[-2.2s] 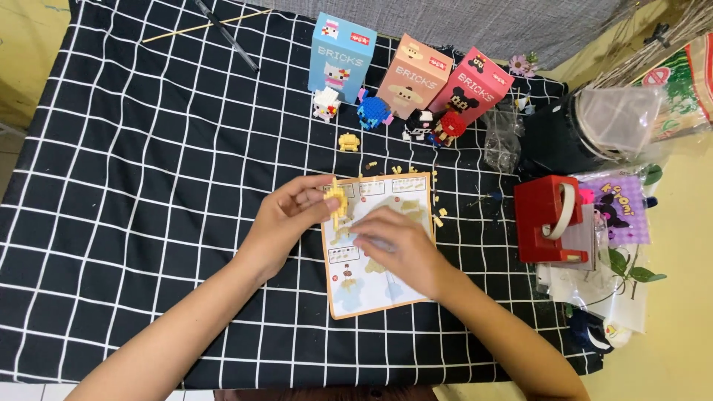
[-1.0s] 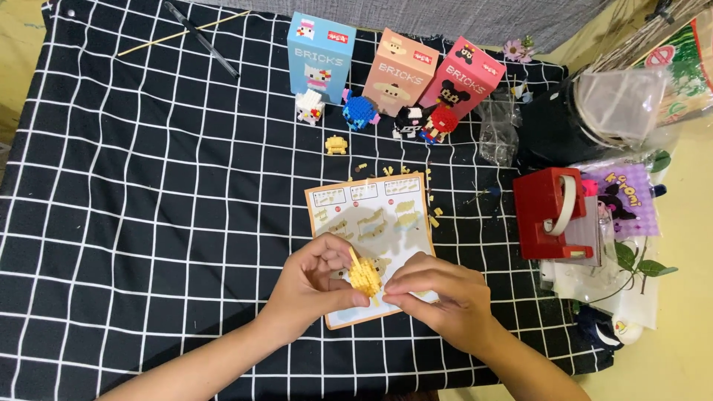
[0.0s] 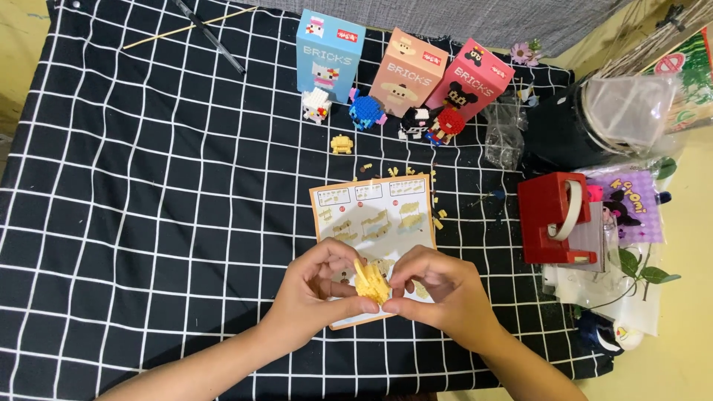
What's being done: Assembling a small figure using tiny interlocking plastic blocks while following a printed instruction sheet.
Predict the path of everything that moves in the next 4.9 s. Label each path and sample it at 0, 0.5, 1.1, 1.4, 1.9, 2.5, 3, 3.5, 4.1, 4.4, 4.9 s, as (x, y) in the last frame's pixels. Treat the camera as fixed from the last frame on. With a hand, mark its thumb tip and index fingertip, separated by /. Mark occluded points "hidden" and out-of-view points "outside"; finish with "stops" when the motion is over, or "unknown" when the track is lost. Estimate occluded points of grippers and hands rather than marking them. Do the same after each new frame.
yellow brick figure head: (372, 283) (375, 287) (373, 280) (370, 272) (369, 272) (367, 270) (366, 266) (367, 268) (309, 214) (345, 234) (364, 288)
orange-bordered instruction sheet: (375, 250) (375, 250) (375, 250) (375, 250) (375, 250) (375, 250) (375, 250) (375, 250) (375, 250) (378, 249) (387, 277)
left hand: (378, 309)/(361, 271) (378, 313)/(365, 278) (375, 304)/(364, 275) (371, 288)/(363, 267) (373, 290)/(355, 269) (371, 287)/(356, 267) (371, 281)/(355, 261) (371, 282)/(357, 264) (317, 223)/(310, 186) (340, 243)/(352, 217) (351, 292)/(370, 285)
right hand: (385, 311)/(392, 288) (384, 317)/(385, 274) (382, 312)/(377, 268) (382, 307)/(389, 282) (384, 295)/(386, 274) (380, 291)/(381, 274) (378, 284)/(379, 267) (377, 285)/(378, 268) (465, 213)/(464, 190) (417, 265)/(396, 258) (408, 310)/(393, 303)

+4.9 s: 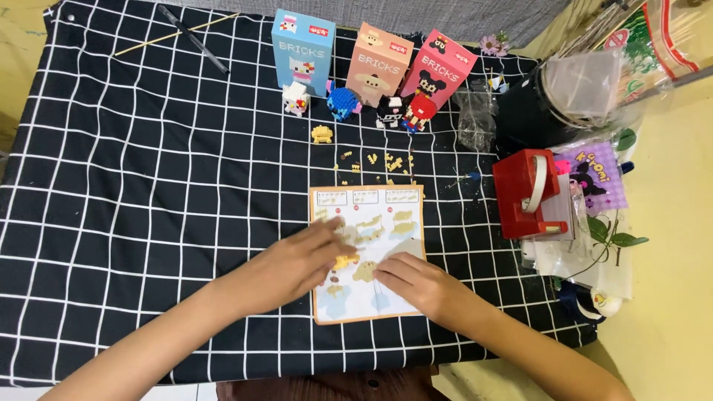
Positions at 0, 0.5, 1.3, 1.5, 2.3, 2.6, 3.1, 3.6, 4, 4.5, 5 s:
yellow brick figure head: (344, 261) (348, 266) (317, 209) (302, 196) (291, 185) (291, 185) (299, 192) (332, 235) (373, 261) (368, 257) (392, 237)
left hand: (331, 264)/(350, 258) (336, 267)/(355, 258) (317, 224)/(324, 201) (297, 207)/(304, 183) (287, 194)/(290, 171) (287, 194)/(292, 174) (293, 201)/(297, 179) (331, 246)/(337, 225) (381, 289)/(387, 238) (338, 299)/(333, 192) (338, 301)/(331, 195)
right hand: (390, 284)/(376, 278) (412, 191)/(401, 193) (419, 202)/(416, 180) (415, 197)/(413, 186) (424, 182)/(417, 181) (426, 184)/(417, 180) (406, 202)/(397, 181) (406, 203)/(400, 190) (419, 199)/(410, 185) (363, 269)/(358, 249) (394, 251)/(385, 226)

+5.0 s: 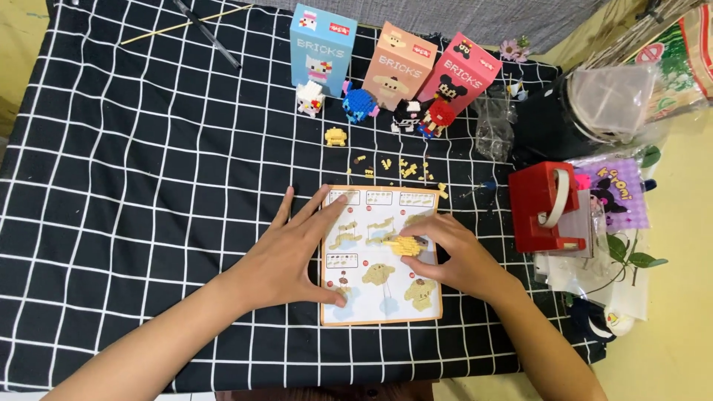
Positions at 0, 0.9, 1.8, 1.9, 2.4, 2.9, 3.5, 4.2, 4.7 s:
left hand: (350, 313)/(347, 201) (350, 323)/(355, 208) (351, 317)/(355, 206) (350, 318)/(354, 206) (352, 322)/(357, 214) (348, 319)/(360, 220) (357, 202)/(359, 188) (353, 196)/(351, 192) (349, 197)/(348, 195)
right hand: (407, 261)/(400, 236) (416, 257)/(411, 229) (410, 258)/(407, 224) (410, 258)/(406, 222) (401, 269)/(396, 240) (411, 229)/(403, 225) (404, 194)/(397, 191) (413, 194)/(406, 193) (423, 178)/(416, 176)

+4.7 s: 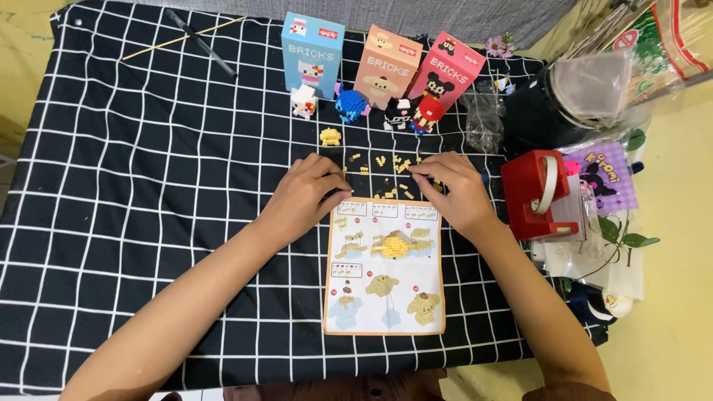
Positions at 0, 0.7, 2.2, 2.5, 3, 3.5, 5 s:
left hand: (345, 194)/(345, 191) (352, 212)/(349, 196) (358, 248)/(354, 214) (359, 248)/(353, 213) (360, 255)/(351, 217) (339, 254)/(355, 216) (342, 219)/(349, 182)
right hand: (417, 172)/(409, 170) (404, 177)/(403, 178) (384, 199)/(381, 200) (374, 227)/(373, 227) (372, 232)/(363, 234) (351, 261)/(343, 264) (428, 162)/(425, 160)

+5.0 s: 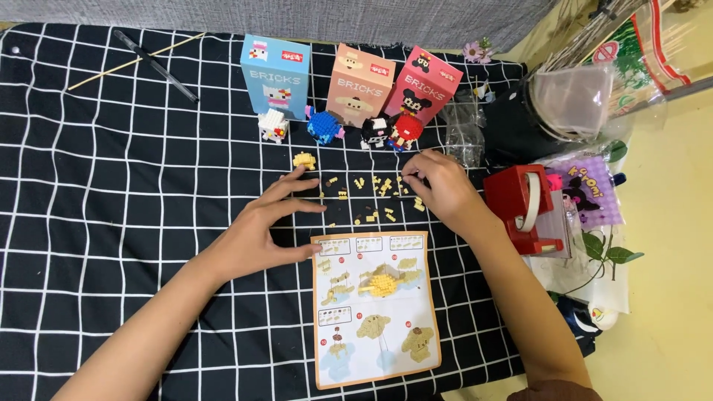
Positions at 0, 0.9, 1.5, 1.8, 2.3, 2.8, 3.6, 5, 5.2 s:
left hand: (319, 253)/(324, 213) (310, 223)/(318, 208) (313, 224)/(319, 213) stops
right hand: (407, 180)/(405, 178) (408, 196)/(405, 191) (369, 208)/(364, 208) (358, 216)/(354, 216) (362, 223)/(357, 224) (367, 227)/(362, 227) (378, 219)/(369, 220) (345, 193)/(347, 197) (347, 201)/(346, 200)

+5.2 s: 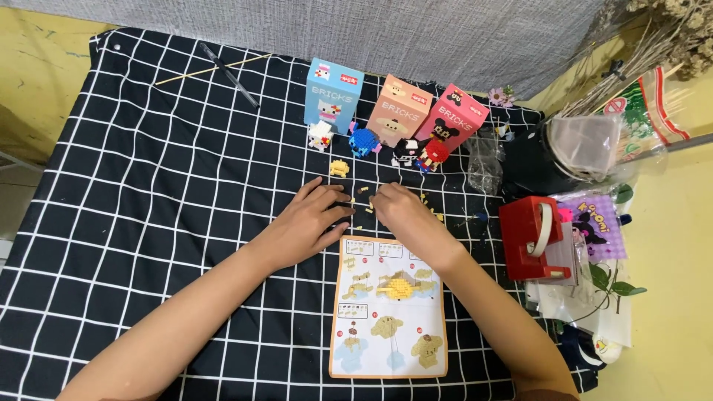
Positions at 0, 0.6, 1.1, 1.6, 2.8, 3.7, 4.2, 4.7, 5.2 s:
left hand: (348, 226)/(347, 218) (348, 227)/(347, 218) (347, 226)/(348, 217) (357, 260)/(352, 222) (349, 260)/(353, 225) stops
right hand: (375, 209)/(374, 209) (378, 207)/(374, 208) (381, 212)/(376, 211) (369, 268)/(362, 273) (364, 269)/(354, 271) (401, 309)/(386, 290) (403, 313)/(389, 288) (446, 215)/(442, 212) (430, 194)/(427, 194)

